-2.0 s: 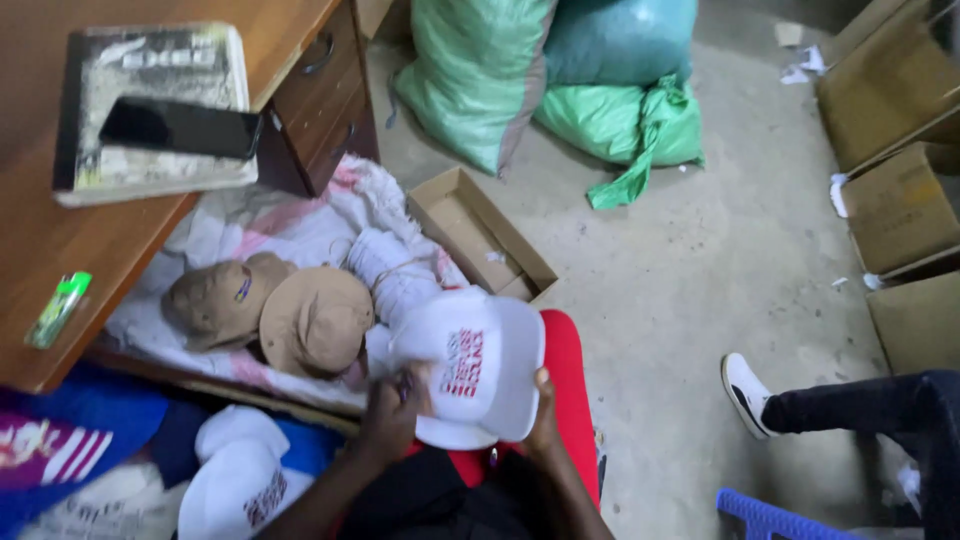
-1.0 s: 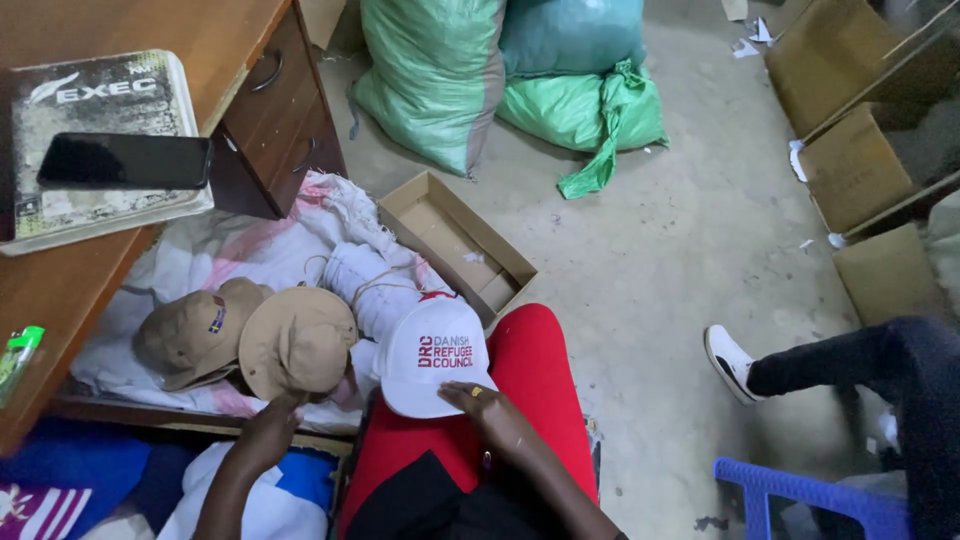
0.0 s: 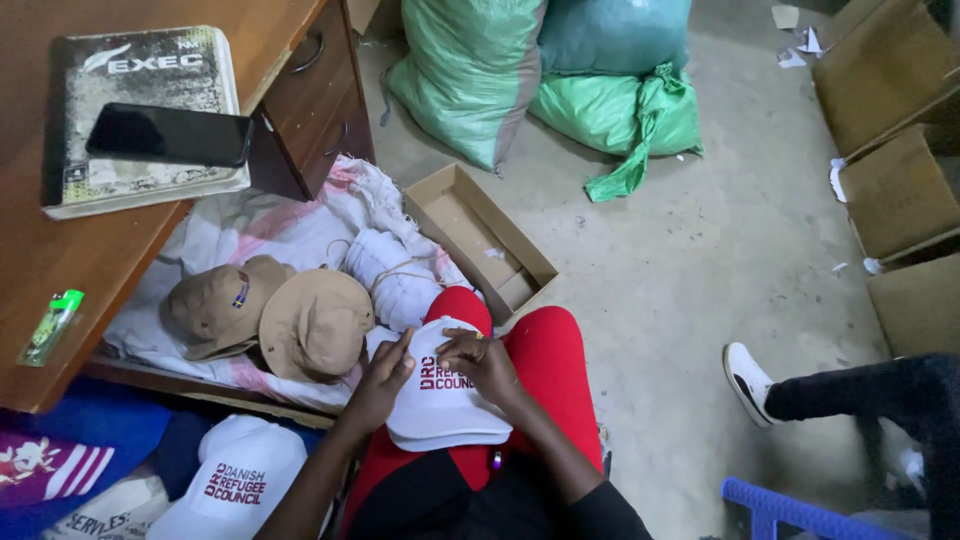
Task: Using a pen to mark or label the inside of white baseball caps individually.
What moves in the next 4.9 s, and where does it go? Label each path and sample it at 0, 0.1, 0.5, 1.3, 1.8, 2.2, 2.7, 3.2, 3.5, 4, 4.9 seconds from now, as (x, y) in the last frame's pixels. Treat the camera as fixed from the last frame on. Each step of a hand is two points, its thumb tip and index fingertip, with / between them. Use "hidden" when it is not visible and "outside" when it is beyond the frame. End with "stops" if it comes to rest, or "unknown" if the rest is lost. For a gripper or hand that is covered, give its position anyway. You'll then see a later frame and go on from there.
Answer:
small purple pen: (402, 361) (405, 374) stops
left hand: (410, 357)/(410, 328) (419, 376)/(417, 338) (421, 382)/(427, 360) (421, 383)/(425, 367) (426, 385)/(425, 358) (425, 380)/(429, 363) (420, 381)/(419, 361) stops
right hand: (437, 365)/(438, 360) (439, 361)/(439, 360) (439, 356)/(440, 359) (472, 324)/(461, 335) stops

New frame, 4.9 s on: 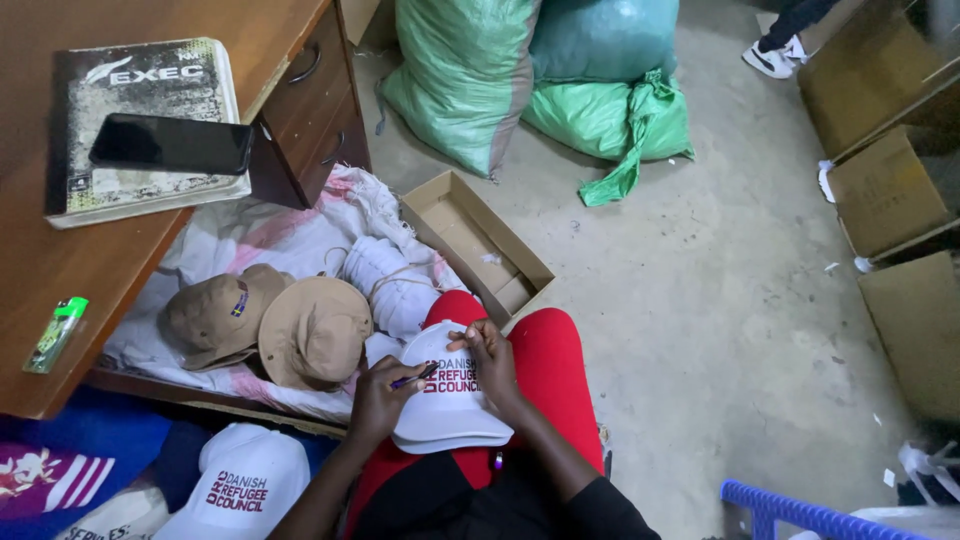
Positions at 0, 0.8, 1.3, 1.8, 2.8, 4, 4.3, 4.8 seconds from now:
white baseball cap with red logo: (449, 386) (446, 386) (435, 334) (469, 353) (449, 371) (450, 382) stops
small purple pen: (410, 380) (410, 421) (436, 418) (465, 415) (435, 374) (430, 404) (431, 404) (430, 395)
left hand: (425, 384)/(424, 362) (435, 460)/(442, 414) (404, 371)/(399, 366) (485, 417)/(491, 386) (435, 385)/(435, 348) (428, 411)/(434, 383) (430, 411)/(433, 386) (420, 403)/(431, 384)
right hand: (469, 329)/(466, 337) (506, 335)/(505, 319) (519, 359)/(513, 347) (553, 375)/(496, 344) (484, 375)/(450, 348) (502, 410)/(469, 356) stops

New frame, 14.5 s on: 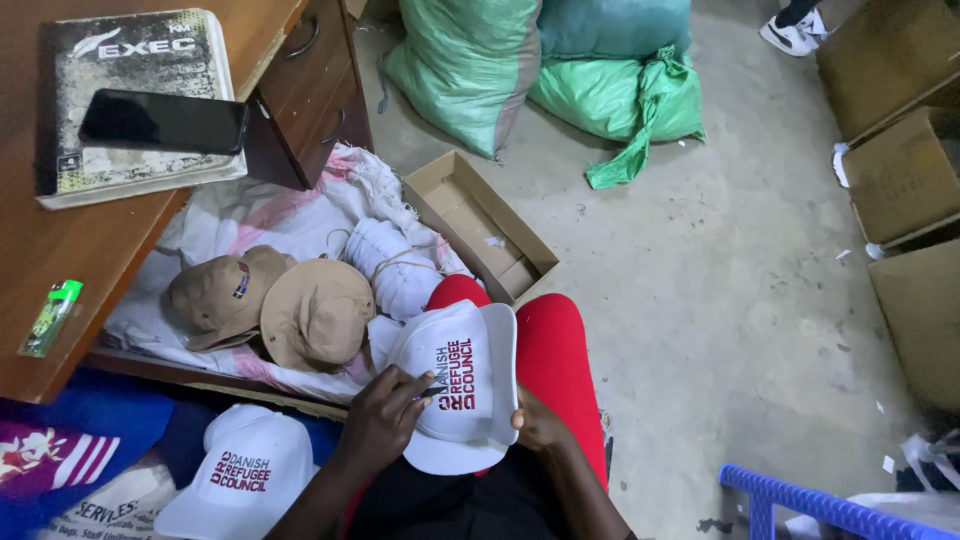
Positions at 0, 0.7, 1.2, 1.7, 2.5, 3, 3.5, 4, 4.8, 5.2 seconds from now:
small purple pen: (429, 391) (434, 387) (429, 388) (430, 387) (430, 390) (428, 388) (426, 389) (431, 377) (396, 344) (362, 314)
left hand: (425, 400)/(433, 374) (433, 398)/(435, 370) (426, 396)/(439, 375) (427, 397)/(432, 372) (430, 400)/(433, 369) (427, 395)/(433, 380) (421, 398)/(428, 375) (424, 389)/(433, 365) (382, 348)/(394, 312) (365, 319)/(363, 292)
right hand: (514, 417)/(464, 360) (514, 416)/(463, 363) (513, 421)/(464, 363) (511, 425)/(464, 363) (508, 431)/(459, 366) (509, 425)/(457, 365) (514, 416)/(458, 365) (523, 401)/(463, 360) (521, 342)/(469, 330) (516, 319)/(467, 325)

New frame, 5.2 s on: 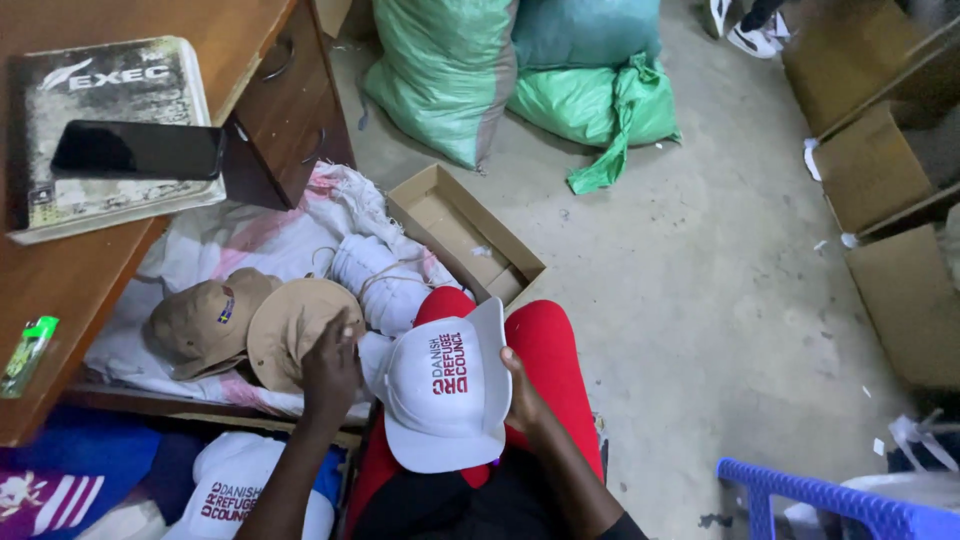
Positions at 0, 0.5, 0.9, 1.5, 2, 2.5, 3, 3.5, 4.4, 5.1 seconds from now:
small purple pen: (346, 330) (423, 400) (414, 388) (413, 384) (414, 377) (414, 387) (411, 385) (416, 384) (426, 369) (440, 371)
left hand: (350, 335)/(348, 307) (417, 409)/(435, 385) (408, 405)/(427, 384) (417, 401)/(422, 395) (418, 397)/(425, 390) (415, 404)/(426, 392) (414, 402)/(422, 394) (415, 397)/(427, 392) (434, 388)/(444, 374) (447, 376)/(459, 364)
right hand: (500, 329)/(452, 337) (465, 337)/(436, 343) (468, 332)/(437, 339) (466, 333)/(435, 341) (461, 332)/(432, 345) (459, 325)/(432, 345) (459, 318)/(430, 345) (462, 315)/(431, 352) (465, 309)/(431, 339) (497, 318)/(468, 329)

